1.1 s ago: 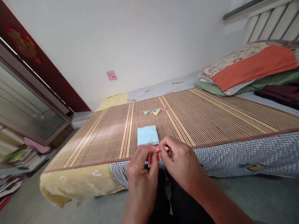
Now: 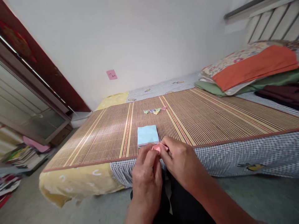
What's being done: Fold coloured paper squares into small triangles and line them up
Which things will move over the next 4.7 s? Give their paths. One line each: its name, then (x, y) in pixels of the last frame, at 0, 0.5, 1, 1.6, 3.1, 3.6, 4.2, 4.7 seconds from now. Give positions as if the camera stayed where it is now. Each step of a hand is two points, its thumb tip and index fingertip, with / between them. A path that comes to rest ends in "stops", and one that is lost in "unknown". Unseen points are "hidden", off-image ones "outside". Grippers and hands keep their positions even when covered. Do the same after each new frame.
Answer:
pink folded paper triangle: (157, 149) (150, 152) (152, 159) (155, 158) (153, 163) (158, 159) (157, 157) (151, 161)
left hand: (155, 156)/(164, 150) (149, 150)/(153, 153) (150, 154)/(153, 159) (152, 156)/(155, 160) (159, 154)/(156, 160) (160, 152)/(157, 160) (147, 146)/(157, 148) (144, 151)/(155, 144)
right hand: (161, 145)/(164, 154) (167, 150)/(154, 151) (162, 157)/(158, 168) (163, 158)/(159, 164) (162, 162)/(154, 166) (163, 153)/(164, 157) (164, 148)/(166, 156) (157, 152)/(156, 158)

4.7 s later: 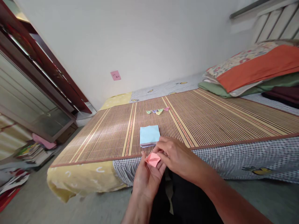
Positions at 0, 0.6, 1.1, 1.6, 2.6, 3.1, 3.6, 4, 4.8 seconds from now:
pink folded paper triangle: (153, 160) (153, 161) (152, 165) (150, 162) (153, 158) (153, 156) (153, 159) (169, 137) (150, 111)
left hand: (146, 150)/(157, 144) (149, 152)/(156, 149) (147, 150)/(155, 150) (145, 149)/(155, 149) (147, 148)/(158, 149) (147, 147)/(157, 147) (149, 148)/(157, 148) (138, 141)/(146, 140) (132, 123)/(133, 120)
right hand: (159, 150)/(158, 157) (156, 154)/(158, 163) (148, 158)/(154, 165) (150, 156)/(152, 162) (158, 161)/(159, 166) (160, 156)/(158, 158) (153, 158)/(158, 163) (174, 135)/(174, 141) (151, 111)/(151, 108)

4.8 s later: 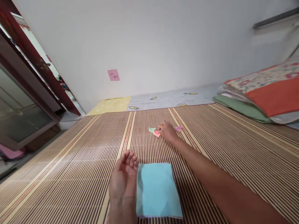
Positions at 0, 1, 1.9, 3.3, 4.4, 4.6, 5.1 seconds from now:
light blue paper square: (157, 189) (157, 189) (157, 189) (154, 184) (154, 175) (154, 178) (156, 191)
left hand: (126, 155)/(127, 152) (121, 156)/(123, 152) (121, 156)/(122, 153) (110, 158)/(110, 156) (116, 155)/(117, 153) stops

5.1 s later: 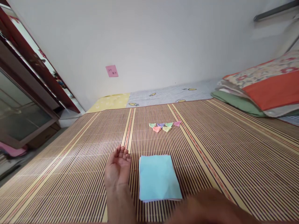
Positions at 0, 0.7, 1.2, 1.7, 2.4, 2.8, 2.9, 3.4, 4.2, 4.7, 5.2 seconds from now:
light blue paper square: (158, 177) (157, 176) (157, 177) (156, 175) (154, 175) (168, 161) (175, 151) (155, 149) (158, 154) (154, 144) (158, 153)
left hand: (118, 150)/(119, 147) (116, 150)/(117, 148) (117, 150)/(117, 147) (117, 150)/(117, 147) (119, 149)/(120, 147) (121, 146)/(124, 144) (125, 142)/(132, 139) (148, 147)/(147, 141) (143, 146)/(141, 145) unknown
right hand: outside/(158, 201) (164, 195)/(159, 194) (164, 200)/(157, 195) (160, 197)/(158, 197) (158, 188)/(163, 197) (174, 164)/(176, 168) (180, 148)/(180, 147) (164, 142)/(163, 139) (167, 141)/(163, 140) (165, 138)/(161, 137) (167, 140)/(164, 141)

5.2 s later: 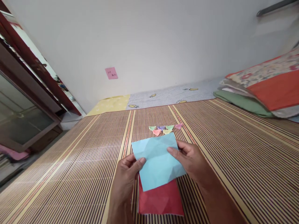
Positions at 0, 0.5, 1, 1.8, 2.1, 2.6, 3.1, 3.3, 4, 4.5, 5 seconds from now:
light blue paper square: (157, 161) (154, 144) (151, 144) (149, 148) (147, 147) (147, 145) (145, 146) (147, 143) (147, 144) stops
left hand: (147, 157)/(148, 153) (139, 153)/(139, 161) (137, 152)/(132, 157) (148, 150)/(148, 153) (148, 151)/(150, 156) (144, 150)/(143, 155) (144, 148)/(144, 148) (145, 149)/(147, 147) (151, 150)/(151, 147) (151, 150)/(150, 149) (152, 150)/(147, 146)
right hand: (167, 148)/(164, 149) (170, 147)/(170, 154) (166, 146)/(170, 153) (162, 147)/(164, 152) (162, 148)/(162, 151) (164, 151)/(159, 149) (162, 159)/(155, 159) (160, 153)/(159, 160) (159, 151)/(164, 160) stops

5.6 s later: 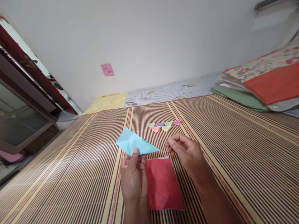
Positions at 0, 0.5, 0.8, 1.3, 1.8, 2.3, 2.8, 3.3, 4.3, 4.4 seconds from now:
light blue paper square: (134, 144) (138, 142) (140, 142) (144, 136) (142, 137) (141, 138) (149, 139) (149, 144) (142, 147) (139, 147)
left hand: (138, 145)/(134, 143) (145, 147)/(140, 142) (146, 147)/(143, 141) (148, 148)/(148, 149) (144, 146)/(146, 146) (147, 147)/(146, 150) (150, 148)/(150, 146) (152, 148)/(151, 144) (151, 149)/(147, 148) (148, 148)/(144, 149)
right hand: (167, 141)/(167, 146) (154, 149)/(157, 150) (155, 148)/(157, 154) (159, 145)/(160, 151) (158, 146)/(159, 152) (155, 147)/(158, 153) (160, 147)/(159, 146) (157, 150)/(158, 153) (155, 156)/(163, 164) (154, 158)/(163, 166)

